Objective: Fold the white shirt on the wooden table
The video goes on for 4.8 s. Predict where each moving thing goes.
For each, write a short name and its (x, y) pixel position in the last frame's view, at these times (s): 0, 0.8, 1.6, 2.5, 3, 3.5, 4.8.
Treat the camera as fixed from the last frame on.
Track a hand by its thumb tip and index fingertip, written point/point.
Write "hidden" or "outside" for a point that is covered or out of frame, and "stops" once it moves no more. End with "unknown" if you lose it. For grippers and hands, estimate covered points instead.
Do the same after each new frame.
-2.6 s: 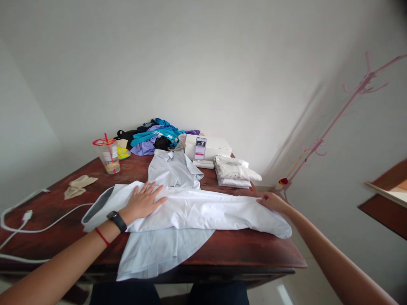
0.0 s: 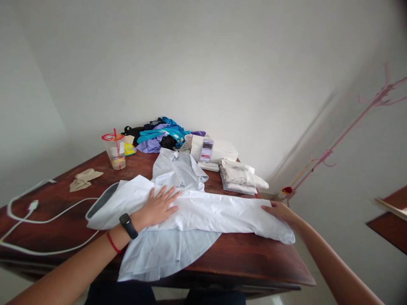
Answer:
white shirt with grey-lined band: (189, 211) (194, 211) (168, 208) (165, 206) (171, 210) (185, 206) (177, 209)
left hand: (177, 207)/(182, 193) (202, 221)/(200, 195) (232, 241)/(227, 215) (195, 214)/(191, 191) (196, 207)/(179, 191) (214, 194)/(218, 196) (212, 201)/(213, 191)
right hand: (262, 206)/(262, 208) (274, 195)/(276, 185) (200, 176)/(207, 178) (208, 196)/(206, 188) (211, 192)/(213, 197) (228, 178)/(228, 189) (220, 192)/(220, 197)

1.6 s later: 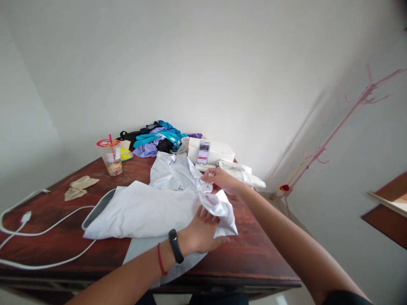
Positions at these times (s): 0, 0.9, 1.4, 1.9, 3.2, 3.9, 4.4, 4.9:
white shirt with grey-lined band: (167, 213) (163, 211) (170, 215) (184, 209) (176, 213) (171, 215) stops
left hand: (232, 243)/(226, 217) (194, 217)/(190, 194) (195, 210)/(177, 195) (212, 196)/(216, 198) (210, 203)/(211, 193) (223, 217)/(217, 199) (220, 215)/(216, 200) (220, 214)/(215, 198)
right hand: (198, 178)/(205, 180) (206, 198)/(204, 190) (209, 194)/(211, 199) (225, 180)/(226, 190) (218, 194)/(219, 198) (216, 194)/(215, 195) (215, 194)/(217, 195) (218, 195)/(226, 201)

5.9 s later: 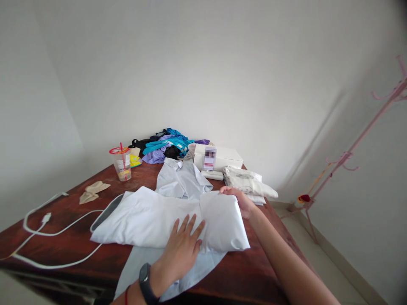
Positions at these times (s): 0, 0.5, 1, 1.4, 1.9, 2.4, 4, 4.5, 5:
white shirt with grey-lined band: (173, 220) (148, 219) (147, 220) (148, 221) (146, 221) (149, 221) (128, 217) (121, 222) (127, 220)
left hand: (197, 240)/(206, 223) (189, 246)/(196, 245) (187, 250)/(196, 249) (186, 277)/(197, 258) (168, 223)/(168, 208) (163, 211)/(163, 201) unknown
right hand: (223, 194)/(221, 194) (180, 182)/(175, 181) (166, 194)/(164, 198) (184, 201)/(184, 194) (192, 212)/(194, 210) (194, 210)/(191, 213) (130, 201)/(144, 191) (121, 216)/(126, 201) (138, 197)/(148, 196)

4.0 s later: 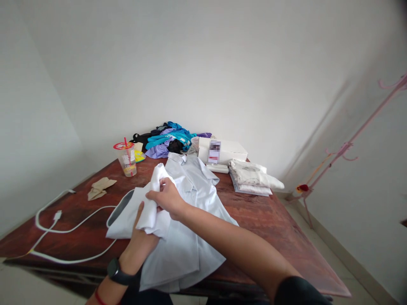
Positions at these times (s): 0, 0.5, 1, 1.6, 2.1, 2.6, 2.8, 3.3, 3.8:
white shirt with grey-lined band: (143, 212) (136, 217) (140, 214) (139, 212) (161, 214) (201, 217) stops
right hand: (144, 196)/(156, 186) (135, 211)/(138, 196) (148, 192)/(158, 190) (141, 191)/(152, 187) (177, 178)/(185, 186) (212, 195)/(214, 182) (198, 204)/(198, 188) (198, 208)/(198, 194) (199, 207)/(203, 193)

